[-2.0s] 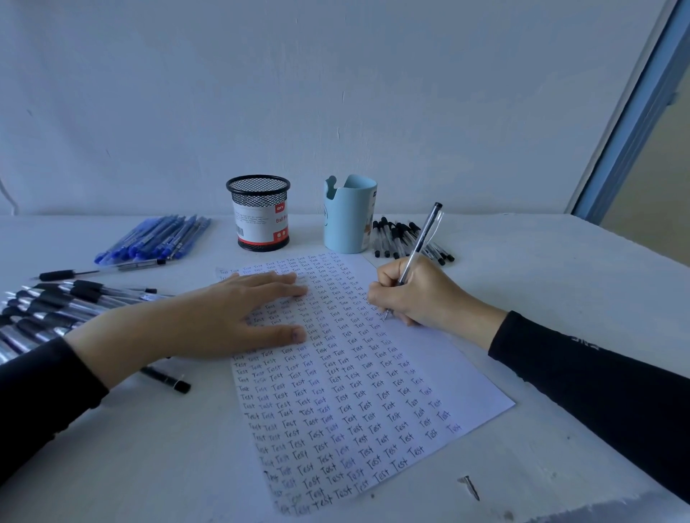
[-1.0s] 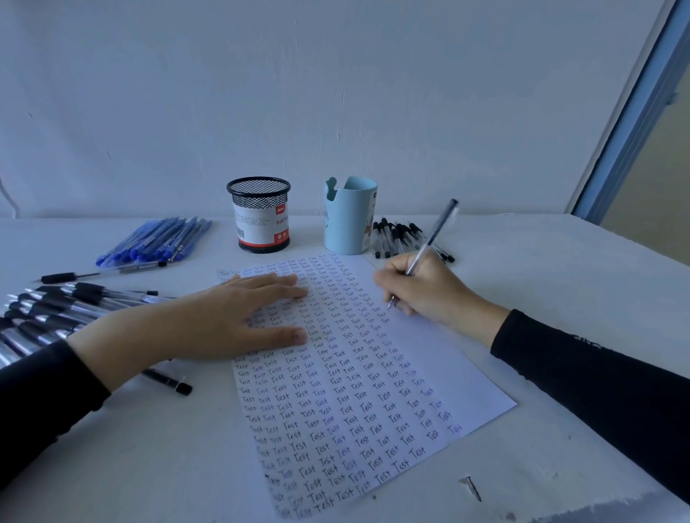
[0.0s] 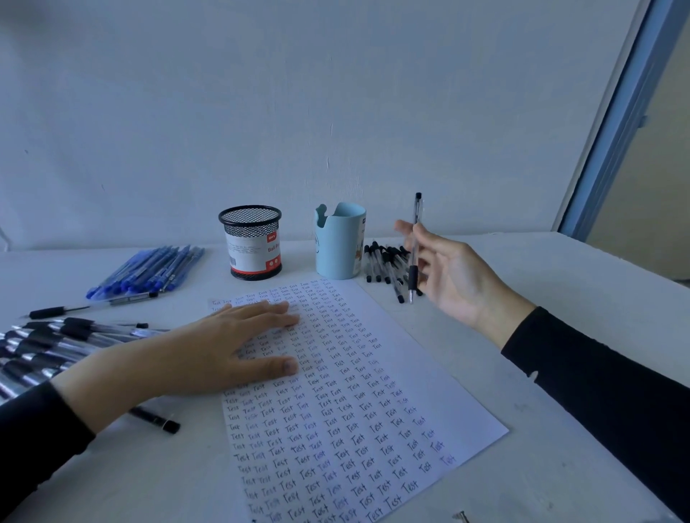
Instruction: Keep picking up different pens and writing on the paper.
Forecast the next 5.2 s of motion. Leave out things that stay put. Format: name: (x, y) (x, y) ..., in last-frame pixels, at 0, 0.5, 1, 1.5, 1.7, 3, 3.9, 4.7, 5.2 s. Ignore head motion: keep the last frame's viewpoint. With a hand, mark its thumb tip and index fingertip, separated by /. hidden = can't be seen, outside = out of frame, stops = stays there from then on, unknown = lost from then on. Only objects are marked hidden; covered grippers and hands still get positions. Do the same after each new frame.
black-grip clear pen: (415, 248) (416, 275) hidden hidden hidden hidden hidden hidden hidden
black-grip clear pen: (92, 305) (92, 305) (92, 305) (92, 305) (101, 301) (409, 289) (409, 287) (397, 294) (397, 293)
left hand: (295, 368)/(308, 317) (294, 369)/(307, 317) (293, 368)/(305, 315) (127, 304)/(126, 296) (129, 298)/(134, 295) (291, 349)/(304, 317) stops
right hand: (410, 228)/(390, 229) (404, 275)/(397, 258) (355, 321)/(343, 313) (354, 327)/(337, 315) (354, 327)/(337, 315) (407, 224)/(375, 234) (353, 296)/(366, 300) (358, 316)/(391, 324) (362, 316)/(395, 326)

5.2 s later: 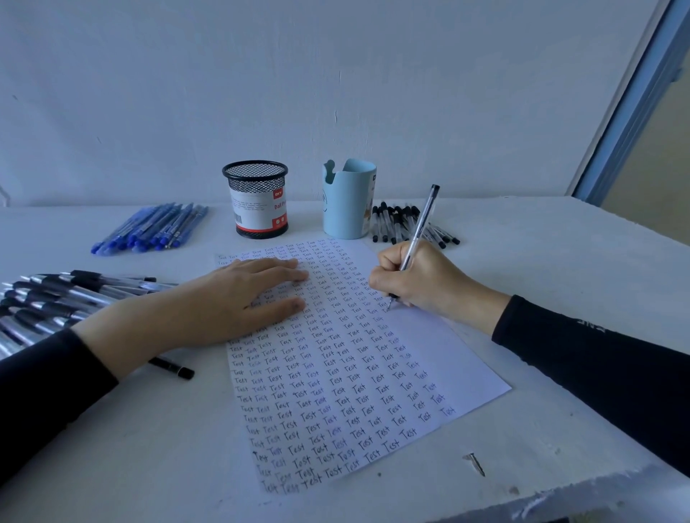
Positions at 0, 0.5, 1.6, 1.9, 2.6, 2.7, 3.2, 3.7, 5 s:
black-grip clear pen: (413, 247) (416, 246) (424, 223) (435, 209) (426, 237) (425, 239) hidden hidden hidden
black-grip clear pen: hidden hidden hidden hidden hidden hidden hidden (150, 284) (294, 292)
left hand: (301, 304)/(315, 274) (302, 305)/(315, 273) (303, 305)/(315, 272) (302, 305)/(316, 272) (301, 305)/(315, 271) (301, 304)/(315, 271) (274, 276)/(282, 267) (195, 286)/(204, 281) (272, 248)/(281, 245)
right hand: (372, 274)/(406, 283) (375, 273)/(411, 281) (410, 196)/(383, 199) (428, 179)/(402, 178) (446, 243)/(419, 233) (450, 242)/(417, 231) (374, 268)/(356, 275) (372, 272)/(355, 275) (327, 295)/(325, 288)

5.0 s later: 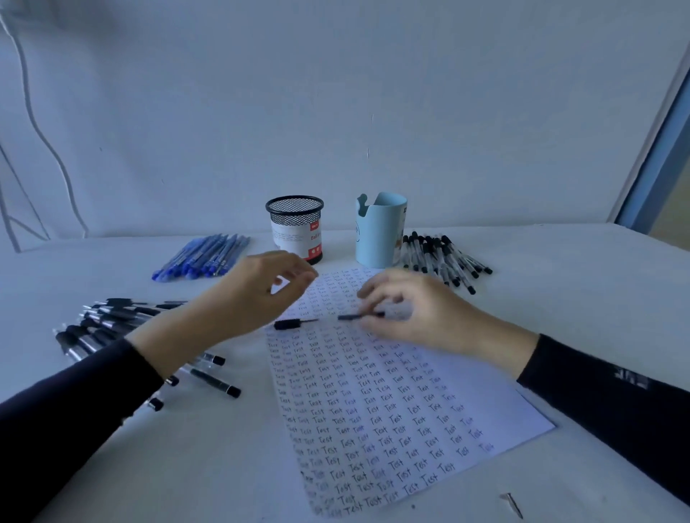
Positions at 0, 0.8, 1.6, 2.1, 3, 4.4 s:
black-grip clear pen: (329, 319) (467, 261) (464, 284) (462, 286) (463, 280) (484, 232)
left hand: (309, 278)/(318, 275) (350, 354)/(365, 317) stops
right hand: (360, 323)/(358, 316) (444, 211)/(415, 228) (409, 309)/(445, 323) (409, 314)/(444, 327) (416, 313)/(452, 322) (490, 216)/(487, 220)

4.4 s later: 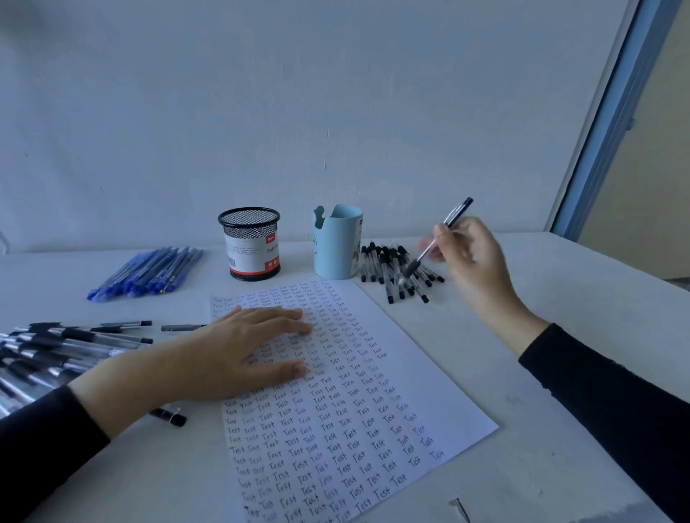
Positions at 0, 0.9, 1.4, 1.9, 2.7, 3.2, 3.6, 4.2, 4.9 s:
black-grip clear pen: (183, 328) (183, 328) (144, 327) (235, 284) (379, 277) (414, 313) (405, 294) (421, 284) (411, 298)
left hand: (304, 369)/(319, 329) (302, 359)/(318, 322) (183, 327)/(192, 320) (255, 295)/(261, 287) (295, 357)/(303, 316) (290, 364)/(299, 310) stops
right hand: (438, 228)/(436, 232) (376, 298)/(369, 300) (369, 314)/(356, 320) (368, 313)/(355, 319) (398, 228)/(393, 236) (401, 247)/(386, 279) (399, 253)/(365, 260) (373, 290)/(372, 307) (362, 322)/(393, 341)

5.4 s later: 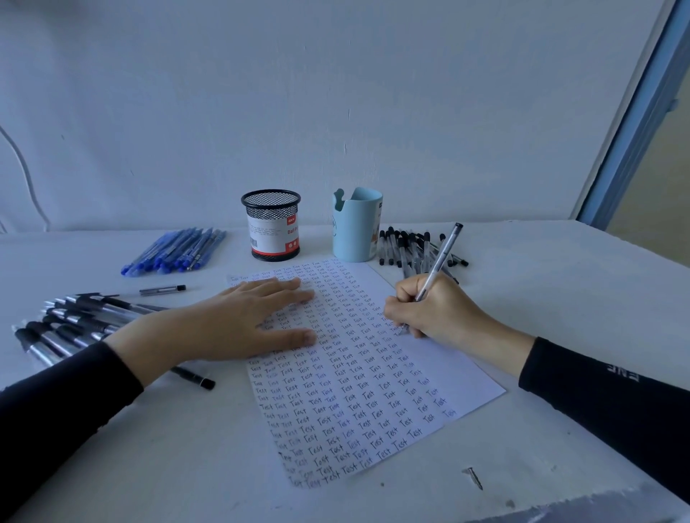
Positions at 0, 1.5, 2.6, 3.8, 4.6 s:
black-grip clear pen: (431, 277) (430, 244) (417, 251) hidden hidden
black-grip clear pen: (130, 292) (130, 292) (130, 292) (147, 285) (274, 308)
left hand: (312, 339)/(319, 290) (313, 338)/(320, 288) (312, 338)/(321, 289) (185, 292)/(187, 288) (274, 271)/(283, 259)
right hand: (386, 305)/(415, 318) (431, 217)/(398, 235) (400, 253)/(406, 240) (381, 278)/(373, 283) (306, 330)/(310, 308)

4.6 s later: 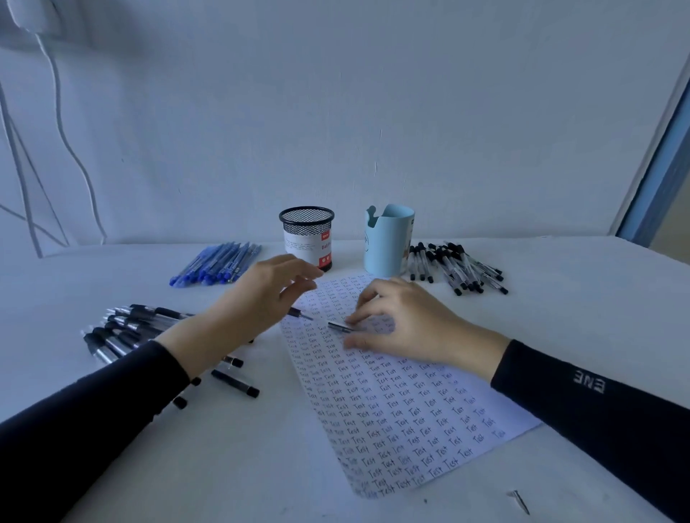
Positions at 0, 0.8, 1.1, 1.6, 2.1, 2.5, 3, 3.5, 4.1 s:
black-grip clear pen: (318, 321) (471, 278) (461, 256) (479, 286) (465, 291) (465, 290) (467, 289) (468, 289) (470, 279)
left hand: (312, 285)/(319, 273) (359, 355)/(359, 307) (354, 348)/(355, 302) stops
right hand: (344, 343)/(345, 322) (469, 211)/(430, 238) (462, 233)/(421, 240) (404, 300)/(436, 319) (413, 314)/(447, 324) (416, 315)/(450, 324) (419, 313)/(452, 320) (421, 312)/(454, 321) (454, 250)/(427, 261)

